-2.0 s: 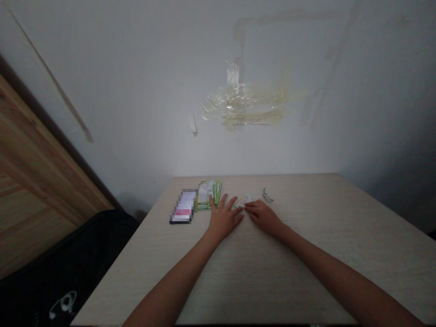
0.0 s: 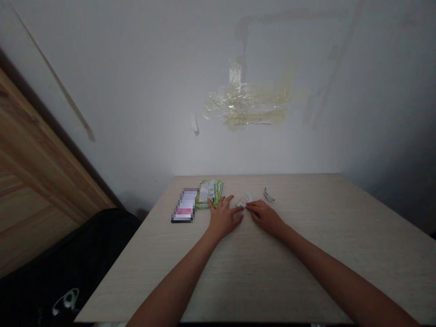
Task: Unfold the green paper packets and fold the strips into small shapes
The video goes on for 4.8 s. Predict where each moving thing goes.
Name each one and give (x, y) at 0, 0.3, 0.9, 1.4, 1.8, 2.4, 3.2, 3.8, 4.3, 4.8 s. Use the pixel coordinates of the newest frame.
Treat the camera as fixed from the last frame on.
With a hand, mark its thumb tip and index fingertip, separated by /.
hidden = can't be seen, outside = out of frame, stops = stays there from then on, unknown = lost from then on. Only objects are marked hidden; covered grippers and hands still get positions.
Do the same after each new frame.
white and green paper packet: (244, 202) (244, 202) (244, 201) (244, 201) (243, 202) (241, 208) (242, 210) stops

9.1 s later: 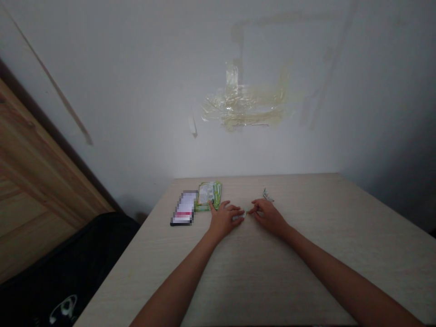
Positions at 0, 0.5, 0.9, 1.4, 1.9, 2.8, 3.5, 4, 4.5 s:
white and green paper packet: (245, 214) (245, 213) (246, 214) (246, 213) (245, 214) (246, 213) (245, 210) (243, 204) (242, 207)

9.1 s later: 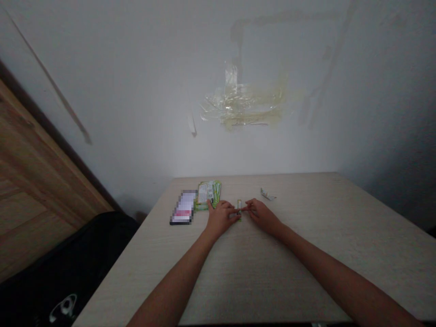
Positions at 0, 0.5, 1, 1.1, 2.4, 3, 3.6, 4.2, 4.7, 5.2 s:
right hand: (250, 211)/(246, 208) (250, 210)/(246, 210) (248, 205)/(245, 205) (248, 206)/(244, 204) (250, 208)/(247, 206) (249, 208)/(247, 207) (249, 205)/(245, 202) (248, 209)/(246, 207) (247, 212)/(244, 212) (249, 220)/(244, 219)

